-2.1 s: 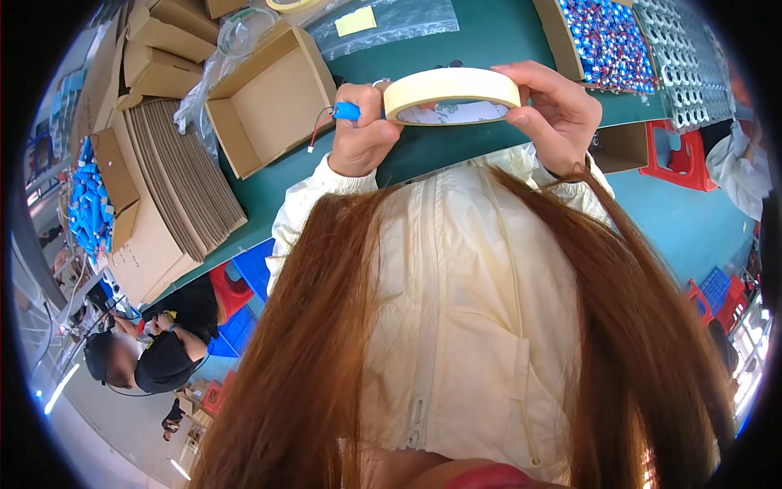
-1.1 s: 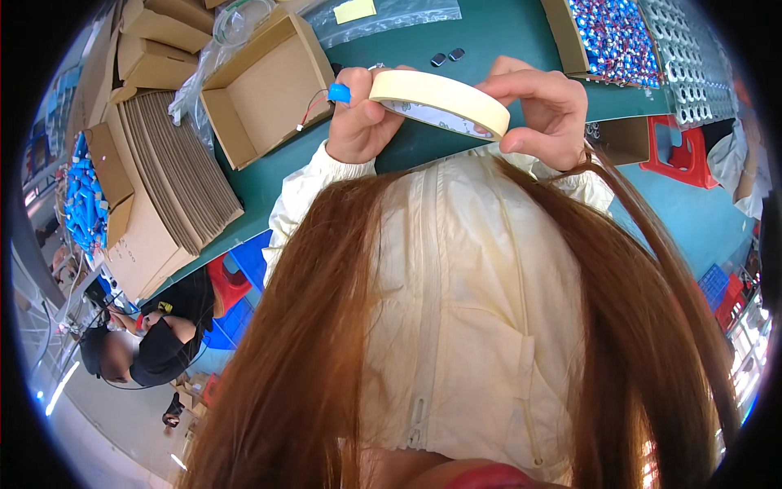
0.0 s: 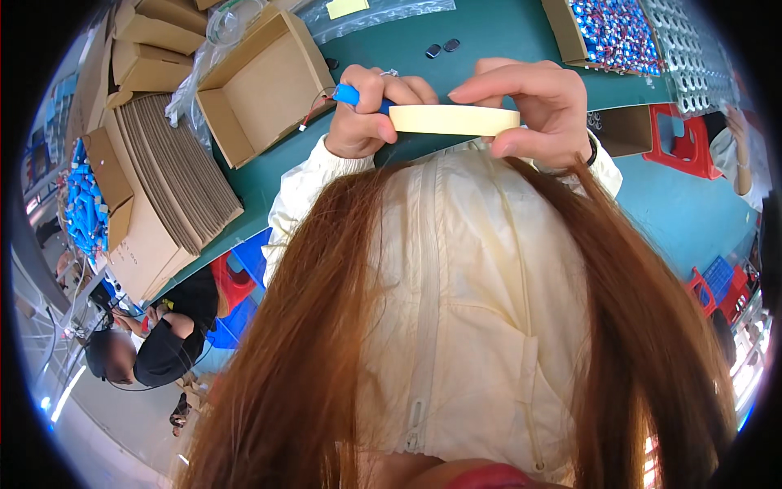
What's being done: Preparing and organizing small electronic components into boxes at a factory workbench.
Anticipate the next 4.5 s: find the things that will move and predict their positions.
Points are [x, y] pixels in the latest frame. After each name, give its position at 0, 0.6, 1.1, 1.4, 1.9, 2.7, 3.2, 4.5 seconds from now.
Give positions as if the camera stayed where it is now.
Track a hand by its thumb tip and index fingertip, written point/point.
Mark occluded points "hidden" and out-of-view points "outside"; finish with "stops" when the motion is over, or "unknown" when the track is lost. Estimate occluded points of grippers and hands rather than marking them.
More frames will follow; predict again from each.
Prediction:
roll of cream masking tape: [455, 120] [427, 116] [450, 128] [456, 138] [429, 139] [455, 135] [458, 100] [453, 76]
blue cylindrical battery with wires: [352, 97] [329, 92] [347, 102] [355, 107] [332, 101] [354, 109] [360, 125] [361, 132]
left hand: [395, 142]/[364, 119] [338, 132]/[340, 123] [372, 151]/[353, 119] [391, 164]/[362, 124] [350, 157]/[347, 124] [390, 165]/[360, 127] [429, 152]/[369, 131] [434, 137]/[378, 133]
right hand: [491, 163]/[457, 94] [489, 155]/[458, 89] [499, 169]/[462, 103] [480, 183]/[449, 122] [490, 187]/[451, 103] [491, 148]/[459, 112] [480, 105]/[465, 76] [478, 98]/[483, 52]

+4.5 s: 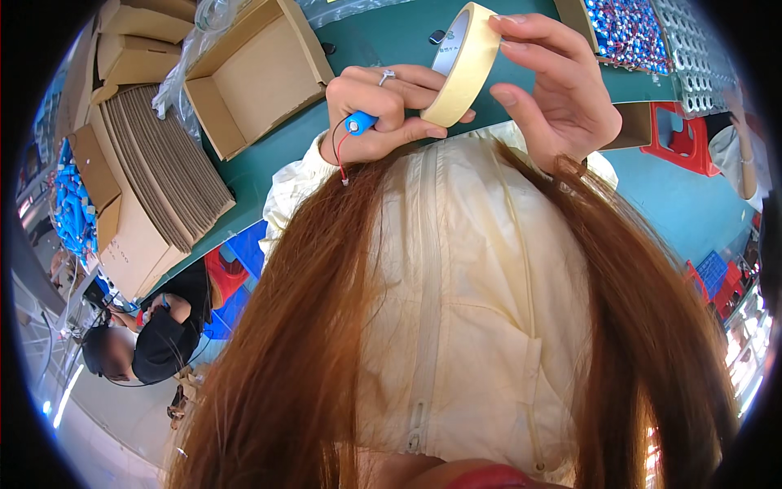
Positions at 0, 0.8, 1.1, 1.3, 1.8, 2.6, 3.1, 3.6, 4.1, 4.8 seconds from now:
roll of cream masking tape: [462, 65] [449, 52] [439, 47] [440, 47] [450, 54] [420, 49] [425, 47] [427, 44] [428, 47] [452, 40]
blue cylindrical battery with wires: [360, 122] [373, 135] [377, 142] [381, 144] [390, 154] [340, 115] [368, 98] [381, 85] [386, 81] [405, 93]
left hand: [438, 128]/[379, 123] [446, 118]/[392, 119] [442, 108]/[395, 114] [433, 105]/[395, 115] [428, 109]/[392, 124] [362, 102]/[379, 105] [408, 73]/[430, 60] [414, 87]/[440, 68] [416, 99]/[448, 68] [451, 83]/[461, 72]
right hand: [489, 90]/[498, 42] [465, 84]/[479, 74] [455, 87]/[470, 81] [447, 98]/[472, 91] [482, 94]/[504, 27] [444, 115]/[456, 54] [438, 101]/[441, 82] [442, 82]/[438, 68] [443, 71]/[439, 60] [480, 66]/[460, 44]

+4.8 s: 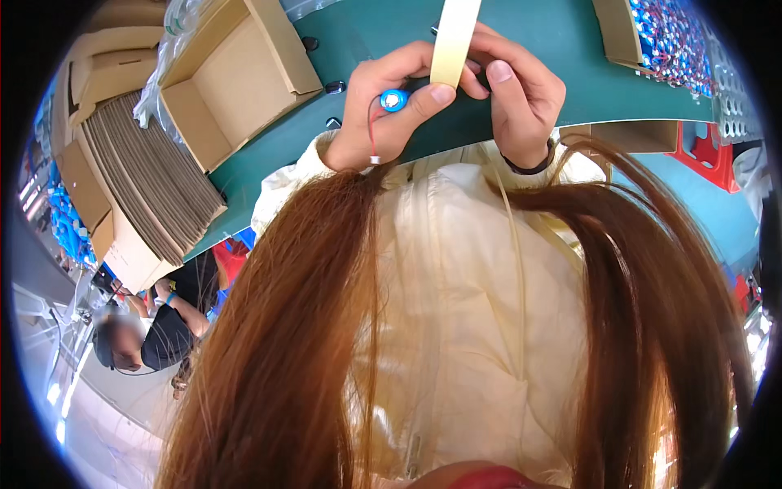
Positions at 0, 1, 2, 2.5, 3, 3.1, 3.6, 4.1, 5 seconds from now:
roll of cream masking tape: [456, 32] [462, 34] [435, 47] [426, 37] [412, 37] [407, 35] [409, 38] [395, 38] [426, 20]
blue cylindrical battery with wires: [395, 100] [399, 87] [418, 132] [418, 125] [412, 131] [410, 126] [406, 121] [406, 122] [422, 94]
left hand: [451, 89]/[467, 73] [451, 74]/[465, 46] [478, 109]/[448, 80] [473, 97]/[448, 74] [464, 97]/[441, 78] [460, 92]/[437, 76] [450, 83]/[434, 68] [443, 79]/[427, 67] [447, 67]/[440, 52]
right hand: [492, 66]/[467, 36] [455, 95]/[458, 71] [477, 87]/[488, 75] [469, 74]/[482, 65] [471, 69]/[478, 62] [466, 63]/[471, 59] [462, 63]/[472, 44] [453, 56]/[459, 56] [488, 32]/[489, 29]

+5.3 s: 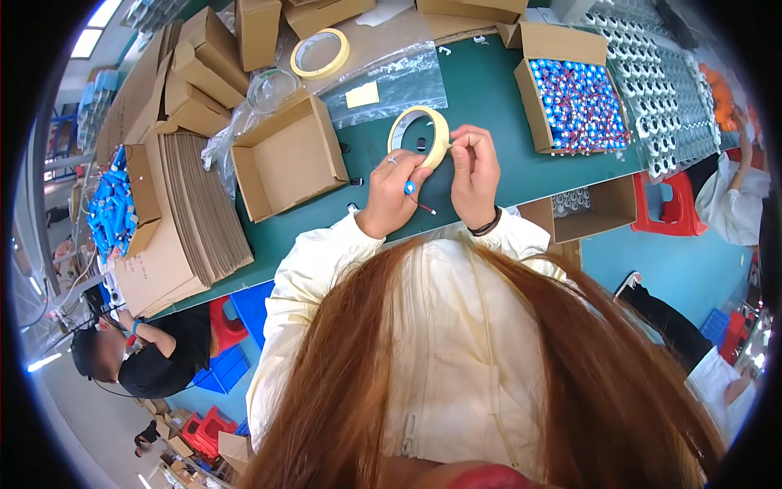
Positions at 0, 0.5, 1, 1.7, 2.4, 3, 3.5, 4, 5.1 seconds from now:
roll of cream masking tape: [419, 138] [415, 137] [395, 128] [404, 131] [399, 125] [400, 129] [411, 129] [417, 130] [427, 138]
blue cylindrical battery with wires: [409, 187] [411, 185] [399, 171] [403, 175] [393, 166] [399, 171] [411, 171] [410, 169] [404, 166]
small piece of masking tape: [450, 145] [443, 137] [459, 149] [443, 111] [493, 110] [447, 93] [489, 84] [492, 89] [528, 93]
small square of masking tape: hidden hidden hidden [431, 134] [454, 112] [455, 100] [455, 90] [466, 92] [498, 89]
long strip of masking tape: hidden hidden hidden hidden hidden hidden hidden [450, 135] [471, 136]
left hand: [428, 167]/[425, 161] [425, 166]/[422, 158] [410, 152]/[409, 146] [417, 156]/[415, 148] [411, 148]/[411, 139] [416, 156]/[416, 131] [424, 161]/[424, 143] [426, 160]/[423, 150] [427, 160]/[423, 152]
right hand: [454, 147]/[457, 141] [448, 141]/[450, 134] [463, 146]/[463, 146] [436, 137]/[450, 109] [449, 152]/[486, 113] [428, 144]/[463, 106] [444, 134]/[486, 87] [455, 133]/[490, 90] [491, 132]/[527, 93]

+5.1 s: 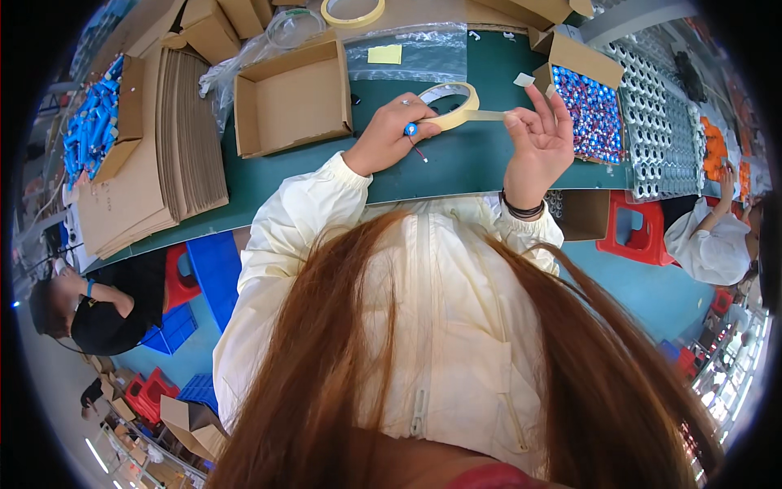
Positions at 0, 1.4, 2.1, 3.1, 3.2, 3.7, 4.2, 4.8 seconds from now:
roll of cream masking tape: [445, 106] [445, 109] [414, 92] [410, 85] stops
blue cylindrical battery with wires: [411, 130] [412, 134] [401, 123] [416, 104] [420, 108] [433, 109] [449, 142] [459, 142]
small piece of masking tape: [550, 90] [582, 103] [640, 130] [553, 92] [548, 95] [527, 112] [485, 150] [465, 147]
small square of masking tape: [523, 79] [555, 89] [614, 101] [494, 112] [488, 117] hidden hidden hidden
long strip of masking tape: [486, 115] [505, 120] [563, 100] [503, 206] [501, 210] [507, 214] [496, 218] [496, 217]
left hand: [436, 129]/[433, 121] [437, 131]/[431, 121] [420, 116]/[419, 108] [475, 131]/[471, 107] [480, 137]/[476, 111] [479, 150]/[480, 128] [459, 149]/[472, 146] [453, 136]/[463, 127]
right hand: [508, 115]/[548, 90] [545, 124]/[579, 101] [609, 140]/[638, 132] [528, 139]/[547, 86] [526, 144]/[545, 91] [537, 146]/[527, 108] [502, 149]/[491, 143] [485, 143]/[480, 144]

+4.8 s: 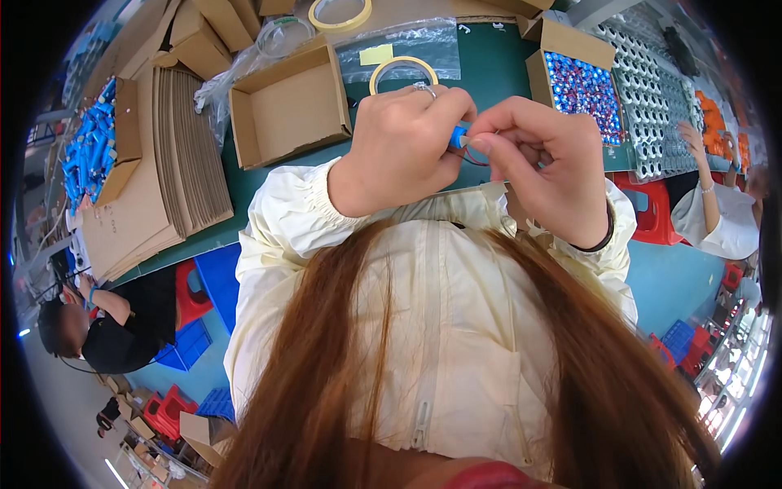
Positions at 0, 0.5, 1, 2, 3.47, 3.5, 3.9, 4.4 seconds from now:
blue cylindrical battery with wires: [458, 137] [464, 146] [450, 153] [455, 178] [273, 98] [284, 106] stops
small piece of masking tape: [466, 141] [460, 148] [454, 155] [464, 175] hidden hidden hidden hidden
long strip of masking tape: [502, 208] [500, 197] [488, 201] hidden [460, 139] [462, 128] [574, 106] [574, 158]
left hand: [452, 131]/[461, 121] [456, 138]/[454, 129] [464, 152]/[492, 69] [466, 192]/[509, 90] [286, 114]/[253, 69] [286, 116]/[260, 70] [316, 102]/[308, 70] [487, 146]/[505, 133]
right hand: [485, 134]/[480, 136] [472, 142]/[481, 137] [463, 155]/[460, 122] [466, 188]/[463, 163] [463, 123]/[464, 92] [472, 117]/[474, 85] [586, 116]/[596, 96] [580, 140]/[584, 126]

